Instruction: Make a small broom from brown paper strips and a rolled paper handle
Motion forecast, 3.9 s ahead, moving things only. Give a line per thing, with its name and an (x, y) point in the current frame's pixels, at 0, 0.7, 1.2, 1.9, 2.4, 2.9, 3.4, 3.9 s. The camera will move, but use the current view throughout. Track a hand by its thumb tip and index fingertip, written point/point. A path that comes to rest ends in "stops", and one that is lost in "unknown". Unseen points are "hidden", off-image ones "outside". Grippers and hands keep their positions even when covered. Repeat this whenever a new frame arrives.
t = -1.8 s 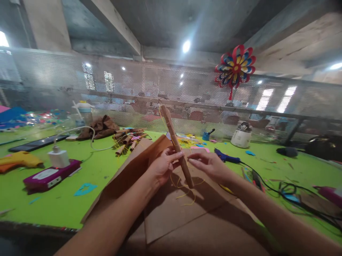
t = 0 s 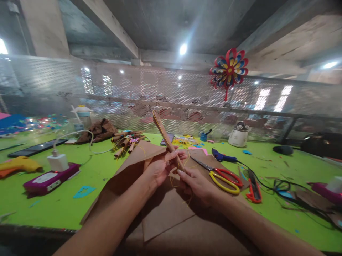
brown paper broom bundle with yellow string: (172, 149) (173, 152) (171, 150) (173, 147) (179, 147) (174, 149) stops
left hand: (179, 153)/(179, 149) (176, 149)/(180, 149) (176, 148)/(179, 148) (177, 150)/(181, 150) (143, 138)/(147, 140) (176, 150)/(183, 155) (182, 156)/(183, 150) (183, 160)/(184, 149)
right hand: (177, 172)/(182, 182) (181, 173)/(178, 178) (182, 174)/(175, 179) (183, 173)/(177, 178) (183, 172)/(176, 173) (183, 176)/(174, 177) (183, 175)/(180, 178) (184, 173)/(183, 179)

